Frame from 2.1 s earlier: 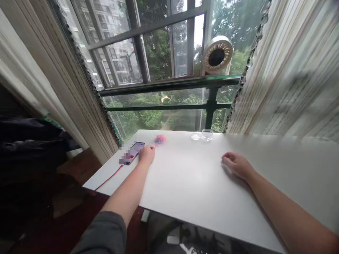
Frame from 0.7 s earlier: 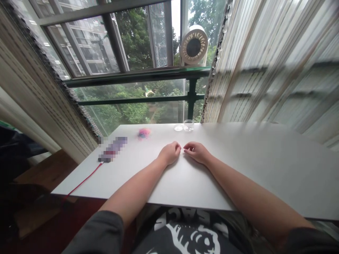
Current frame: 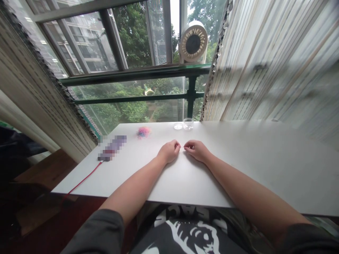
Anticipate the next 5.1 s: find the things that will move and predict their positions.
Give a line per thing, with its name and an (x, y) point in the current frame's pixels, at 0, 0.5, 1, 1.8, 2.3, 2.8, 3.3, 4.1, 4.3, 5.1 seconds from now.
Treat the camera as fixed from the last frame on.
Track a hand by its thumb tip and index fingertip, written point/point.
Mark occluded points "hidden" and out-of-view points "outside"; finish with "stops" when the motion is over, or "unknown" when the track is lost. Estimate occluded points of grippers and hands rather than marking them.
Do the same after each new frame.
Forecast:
small pink rubber band: (182, 147) (188, 142) (192, 141) (197, 141) stops
small pink rubber band: hidden hidden hidden hidden hidden (151, 139) (179, 143) (191, 141) stops
left hand: (180, 147)/(180, 147) (161, 141)/(161, 142) (138, 138)/(138, 137) (139, 141)/(138, 141) (138, 141)/(138, 141) (151, 139)/(151, 140) (178, 144)/(178, 144) (191, 141)/(190, 142) (194, 141)/(193, 141) (192, 138)/(191, 138)
right hand: (186, 149)/(185, 149) (190, 142)/(189, 143) (194, 143)/(193, 142) (200, 143)/(199, 146) (200, 143)/(199, 146) (200, 143)/(199, 146) (200, 144)/(199, 145) (201, 143)/(199, 144) (202, 141)/(200, 142) (199, 141)/(198, 141)

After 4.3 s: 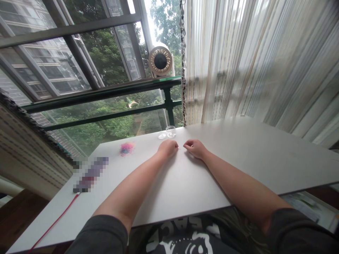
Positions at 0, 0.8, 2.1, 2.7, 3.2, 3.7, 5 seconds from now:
left hand: (178, 148)/(177, 149) (175, 146)/(175, 145) (168, 149)/(169, 148) (127, 157)/(130, 155) (124, 161)/(126, 159) (123, 161)/(123, 156) (119, 159)/(120, 160)
right hand: (185, 147)/(184, 148) (183, 147)/(182, 147) (185, 147)/(184, 148) (189, 143)/(187, 143) (192, 142)/(190, 142) (188, 144)/(188, 146) (187, 145)/(187, 147)

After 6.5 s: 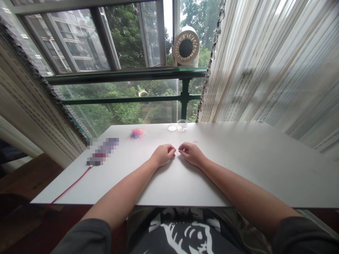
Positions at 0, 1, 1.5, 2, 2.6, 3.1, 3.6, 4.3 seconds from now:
small pink rubber band: (177, 150) (197, 142) (197, 141) hidden hidden hidden hidden hidden
small pink rubber band: hidden hidden hidden hidden hidden (143, 141) (166, 141) (180, 151)
left hand: (176, 151)/(176, 153) (164, 148)/(164, 149) (164, 149)/(164, 150) (151, 146)/(151, 145) (141, 142)/(141, 140) (142, 141)/(142, 143) (166, 143)/(166, 142) (178, 152)/(178, 151)
right hand: (181, 151)/(179, 151) (199, 142)/(198, 142) (199, 142)/(199, 141) (189, 148)/(195, 153) (188, 150)/(193, 154) (188, 149)/(193, 154) (183, 151)/(184, 152) (182, 152)/(180, 154)

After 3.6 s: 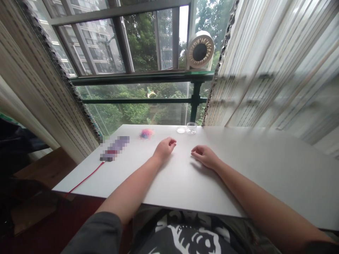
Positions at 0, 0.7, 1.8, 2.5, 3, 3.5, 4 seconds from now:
small pink rubber band: (176, 143) (189, 153) (210, 146) (206, 145) hidden hidden hidden
left hand: (175, 145)/(176, 144) (188, 154)/(187, 154) (172, 147)/(172, 147) (170, 149)/(169, 149) (161, 146)/(160, 147) (141, 144)/(141, 143) (147, 142)/(146, 141)
right hand: (192, 154)/(193, 155) (191, 155)/(189, 156) (212, 145)/(211, 146) (208, 145)/(208, 145) (218, 141)/(214, 143) (208, 145)/(208, 148) (201, 150)/(201, 153)

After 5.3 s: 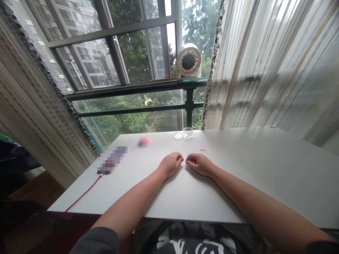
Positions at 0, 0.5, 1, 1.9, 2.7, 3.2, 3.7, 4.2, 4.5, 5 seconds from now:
small pink rubber band: (184, 161) (185, 161) (198, 152) (206, 148) hidden hidden hidden hidden hidden hidden
left hand: (183, 160)/(182, 161) (183, 160)/(183, 161) (179, 158)/(178, 159) (136, 149)/(136, 150) (139, 152)/(138, 151) (140, 151)/(140, 151) (153, 151)/(153, 152) (165, 151)/(166, 151) (162, 152)/(164, 149) (137, 152)/(138, 149)
right hand: (188, 163)/(187, 164) (187, 164)/(187, 164) (200, 152)/(199, 153) (208, 145)/(206, 147) (195, 154)/(205, 164) (195, 154)/(205, 163) (195, 154)/(204, 163) (195, 154)/(204, 163) stops

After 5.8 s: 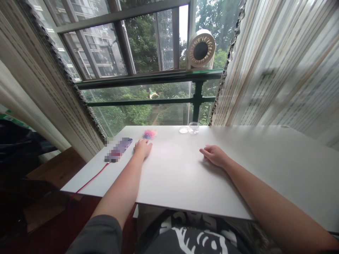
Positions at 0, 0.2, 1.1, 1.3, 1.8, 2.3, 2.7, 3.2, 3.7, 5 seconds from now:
left hand: (151, 144)/(148, 141) (152, 145)/(149, 141) (156, 142)/(154, 141) (171, 142)/(171, 141) (186, 145)/(186, 144) (166, 137)/(167, 133) (148, 140)/(149, 137) (157, 142)/(157, 139) (156, 140)/(156, 138) (162, 143)/(162, 141)
right hand: (200, 150)/(206, 159) (200, 150)/(206, 159) (201, 150)/(206, 159) (200, 150)/(206, 159) (200, 150)/(205, 159) (200, 151)/(205, 159) (202, 152)/(203, 156) (201, 152)/(203, 155) (202, 152)/(203, 155) (209, 142)/(206, 142)

